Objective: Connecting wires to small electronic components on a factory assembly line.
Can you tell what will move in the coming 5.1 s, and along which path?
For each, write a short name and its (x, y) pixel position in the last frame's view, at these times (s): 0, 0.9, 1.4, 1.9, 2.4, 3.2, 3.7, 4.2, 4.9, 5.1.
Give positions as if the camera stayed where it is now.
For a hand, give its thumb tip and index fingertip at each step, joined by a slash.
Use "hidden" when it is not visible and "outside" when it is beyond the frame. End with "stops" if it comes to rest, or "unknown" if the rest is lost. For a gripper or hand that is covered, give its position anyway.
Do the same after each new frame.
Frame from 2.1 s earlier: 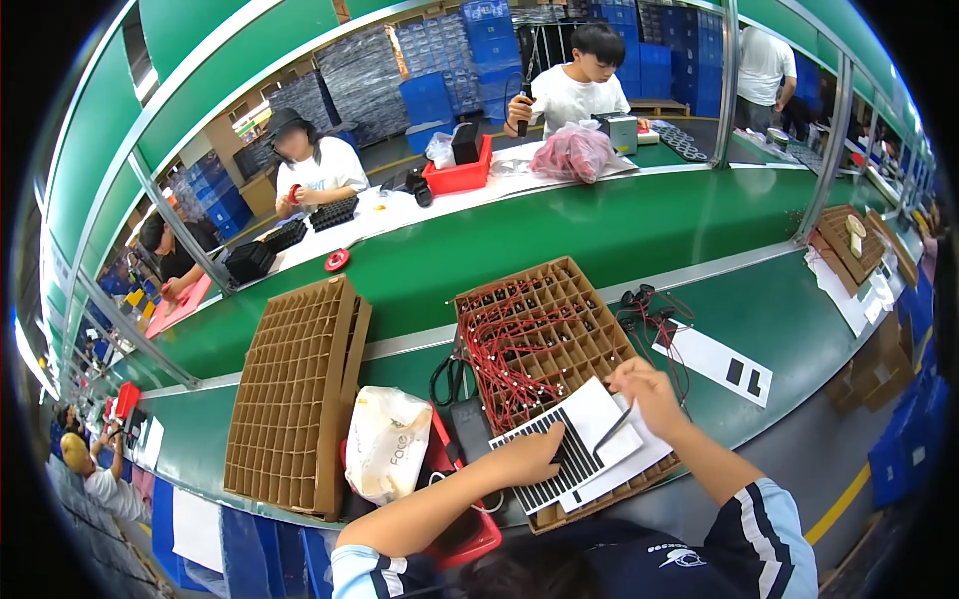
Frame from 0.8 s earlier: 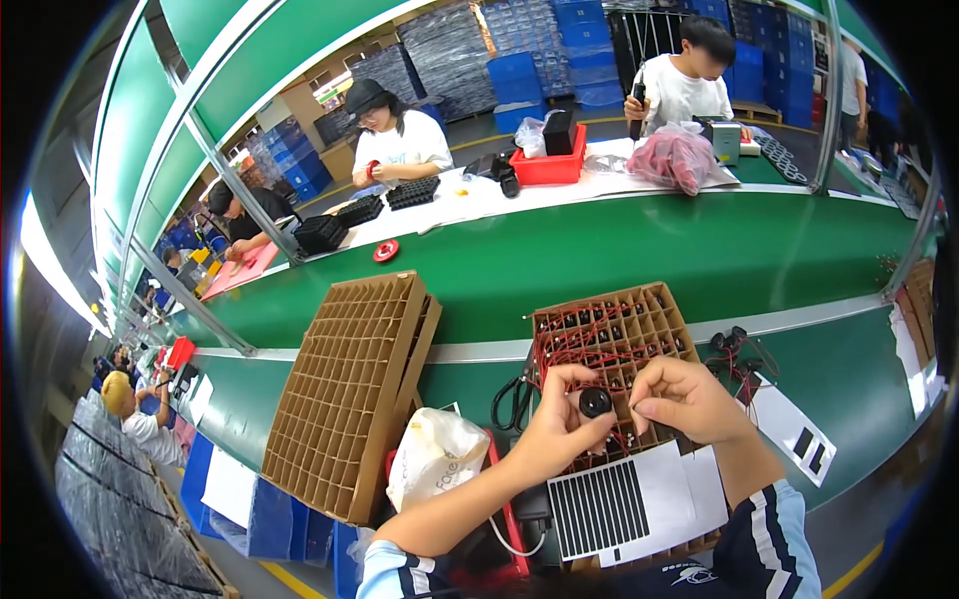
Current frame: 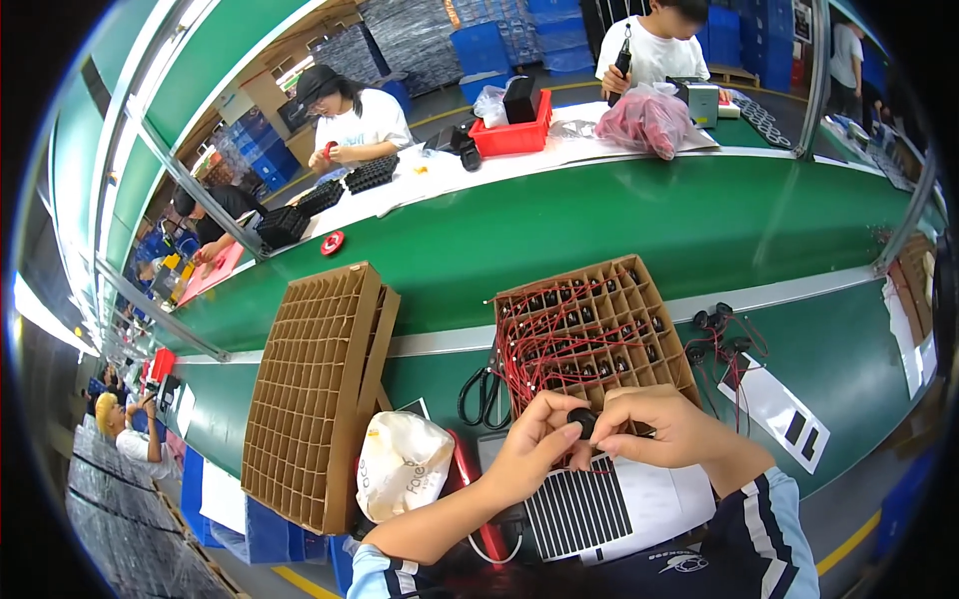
small round black speaker with red wires: (581, 422) (526, 396) (578, 422) (576, 419) (575, 422) (569, 416) (574, 426) (566, 420) stops
left hand: (573, 423)/(578, 400) (502, 391)/(527, 375) (582, 426)/(584, 402) (581, 431)/(576, 398) (583, 435)/(575, 402) (580, 429)/(563, 398) (582, 445)/(565, 405) (573, 432)/(561, 400) (565, 423)/(553, 406) (562, 423)/(554, 408)
right hand: (606, 446)/(600, 438) (596, 478)/(589, 470) (600, 435)/(597, 426) (601, 427)/(598, 422) (600, 428)/(597, 422) (593, 416)/(591, 412) (594, 430)/(592, 415) (589, 435)/(596, 432) (589, 431)/(598, 426) (586, 430)/(598, 424)

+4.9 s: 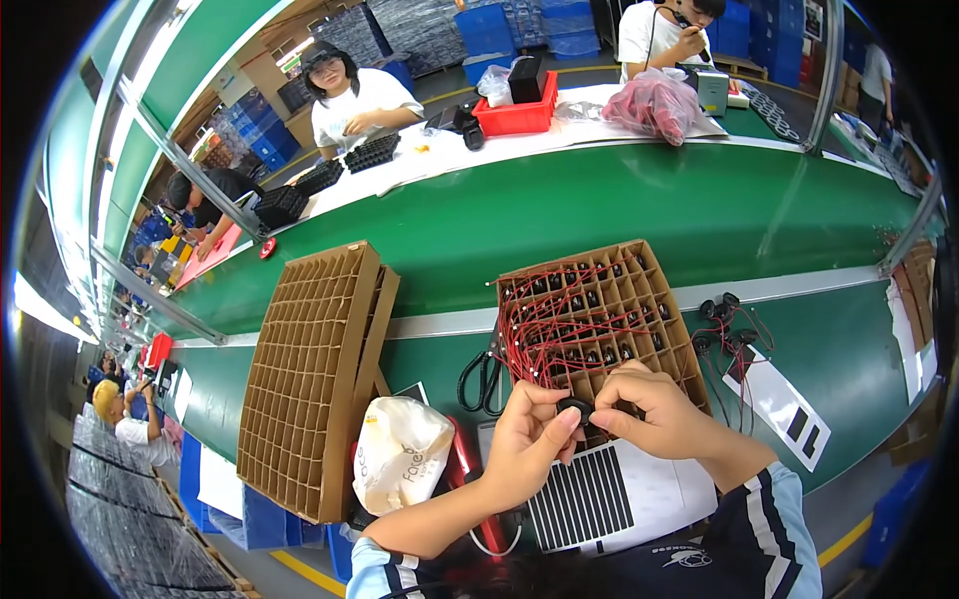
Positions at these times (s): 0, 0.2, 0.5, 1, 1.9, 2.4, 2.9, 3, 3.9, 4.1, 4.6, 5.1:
small round black speaker with red wires: (574, 412) (572, 412) (573, 412) (575, 416) (578, 419) (592, 388) (577, 395) stops
left hand: (572, 414)/(560, 396) (569, 414)/(561, 398) (566, 413)/(563, 398) (557, 407)/(571, 400) (553, 402)/(574, 398) (555, 402)/(542, 372) (575, 398)/(568, 381) (570, 399)/(562, 381) (558, 392)/(568, 382) stops
right hand: (597, 424)/(607, 418) (595, 422)/(606, 416) (596, 422)/(603, 419) (596, 422)/(603, 417) (594, 427)/(602, 415) (591, 409)/(599, 382) (589, 414)/(591, 389) (589, 413)/(594, 388) (594, 406)/(600, 404) stops

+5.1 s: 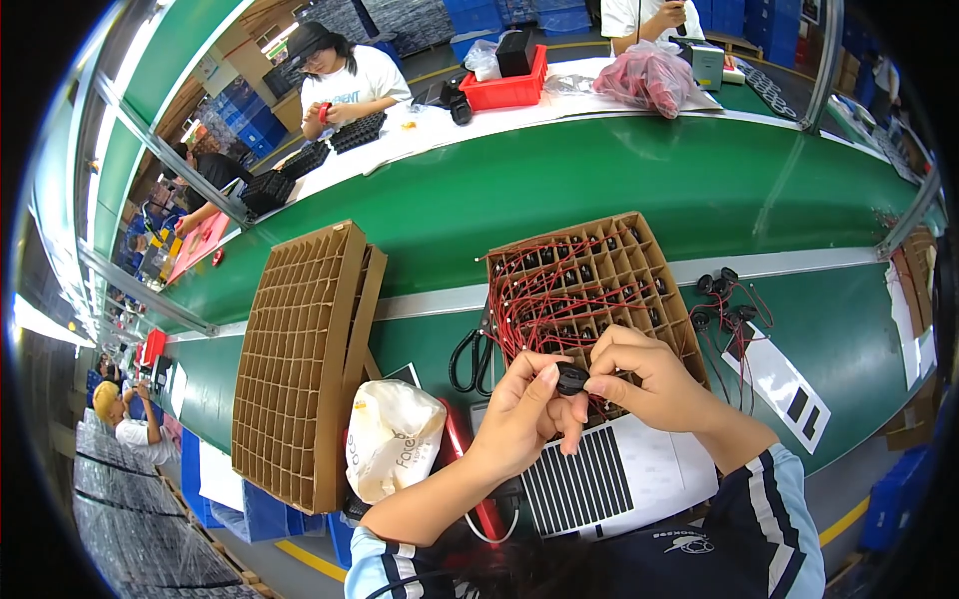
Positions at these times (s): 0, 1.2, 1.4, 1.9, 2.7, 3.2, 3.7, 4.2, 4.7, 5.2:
small round black speaker with red wires: (569, 377) (569, 382) (570, 381) (571, 384) (574, 390) (570, 382) (568, 388) (579, 400) stops
left hand: (553, 370)/(564, 363) (577, 386)/(555, 371) (570, 382)/(552, 374) (572, 386)/(564, 378) (574, 393)/(573, 380) (565, 381)/(561, 367) (571, 392)/(560, 374) (566, 389)/(584, 372) (557, 381)/(553, 350) (547, 372)/(561, 342)
right hand: (591, 390)/(598, 388) (590, 394)/(601, 393) (589, 390)/(605, 387) (589, 399)/(605, 389) (589, 409)/(604, 398) (592, 393)/(601, 390) (590, 401)/(603, 391) (587, 433)/(614, 406) (575, 430)/(571, 364) (579, 432)/(573, 341)

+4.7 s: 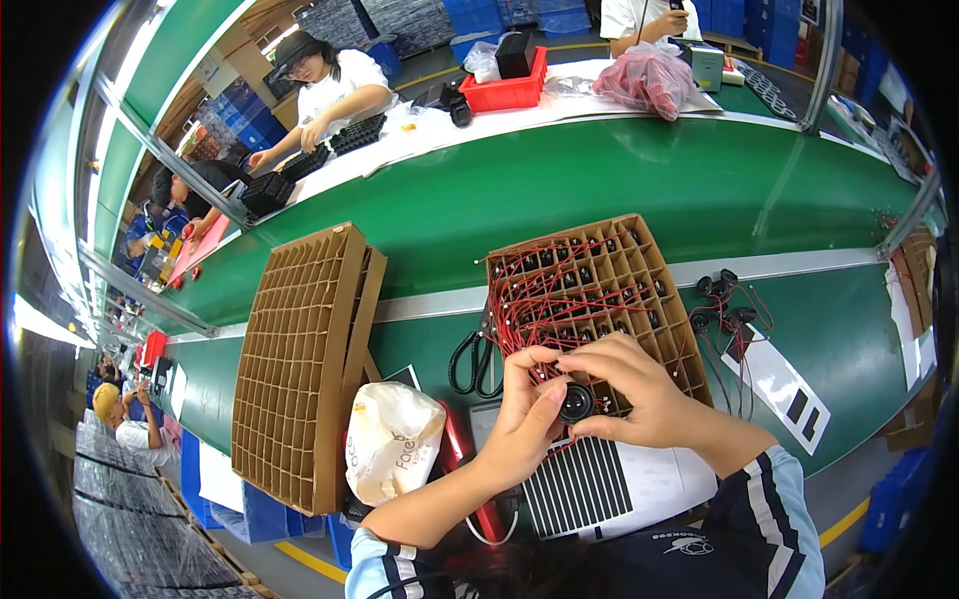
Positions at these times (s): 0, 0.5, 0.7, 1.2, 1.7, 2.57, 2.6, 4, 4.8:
small round black speaker with red wires: (574, 401) (576, 407) (575, 413) (572, 414) (579, 409) (581, 420) (581, 420) (581, 425) (588, 439)
left hand: (558, 384)/(553, 353) (547, 375)/(562, 346) (565, 378)/(579, 355) (563, 374)/(567, 346) (568, 394)/(584, 367) (611, 430)/(592, 380) (611, 430)/(589, 377) (580, 398)/(590, 370) (624, 449)/(611, 379)
right hand: (576, 433)/(571, 368) (579, 435)/(574, 345) (576, 442)/(578, 342) (580, 444)/(576, 341) (584, 431)/(578, 334) (590, 404)/(558, 384) (589, 404)/(558, 384) (584, 408)/(561, 397) (581, 421)/(561, 419)

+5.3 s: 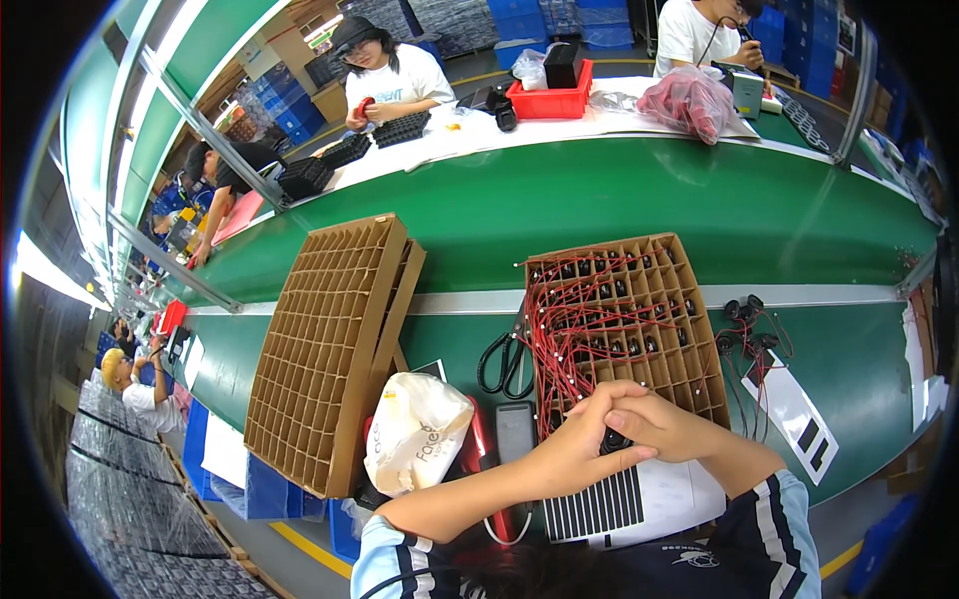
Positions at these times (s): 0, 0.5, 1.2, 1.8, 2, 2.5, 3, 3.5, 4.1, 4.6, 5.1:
small round black speaker with red wires: (616, 437) (620, 434) (616, 434) (614, 430) (610, 425) (616, 434) (615, 435) (615, 434) (605, 410) (604, 440) (602, 472)
left hand: (645, 454)/(638, 388) (618, 409)/(635, 383) (609, 413)/(633, 394) (606, 405)/(627, 392) (602, 391)/(623, 388) (616, 404)/(624, 390) (618, 406)/(625, 391) (619, 407)/(626, 388) (619, 412)/(611, 391) (541, 446)/(537, 430) (593, 475)/(622, 455)
right hand: (609, 415)/(587, 419) (615, 404)/(590, 415) (620, 399)/(590, 410) (615, 400)/(591, 405) (613, 399)/(589, 406) (610, 408)/(588, 408) (609, 411)/(588, 411) (609, 410)/(585, 411) (643, 381)/(600, 375) (691, 363)/(655, 375) (688, 428)/(686, 421)

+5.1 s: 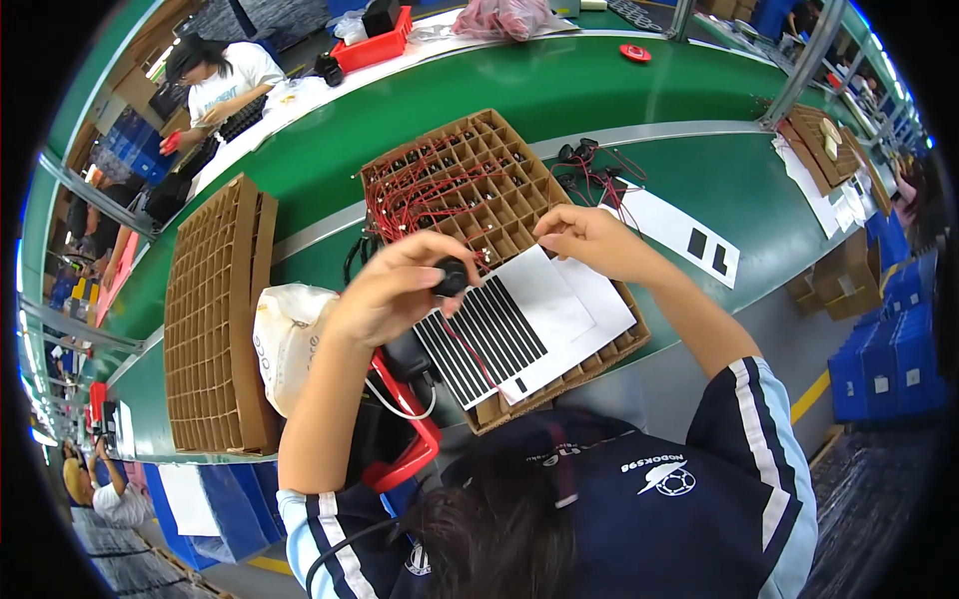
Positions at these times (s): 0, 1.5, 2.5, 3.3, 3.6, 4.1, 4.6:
small round black speaker with red wires: (450, 277) (481, 325) (479, 322) (487, 319) (487, 292) (454, 262) (453, 260)
small black adhesive pad: hidden (721, 267) (719, 269) (724, 265) (671, 260) (454, 251) (454, 250)
left hand: (439, 279)/(464, 256) (481, 318)/(496, 316) (474, 321)/(493, 303) (489, 312)/(499, 299) (475, 277)/(490, 273) (437, 247)/(449, 251) (437, 241)/(455, 249)
right hand: (545, 244)/(543, 241) (722, 272)/(726, 267) (719, 275)/(726, 265) (730, 263)/(733, 262) (689, 238)/(690, 235) (464, 250)/(462, 251) (464, 250)/(463, 253)

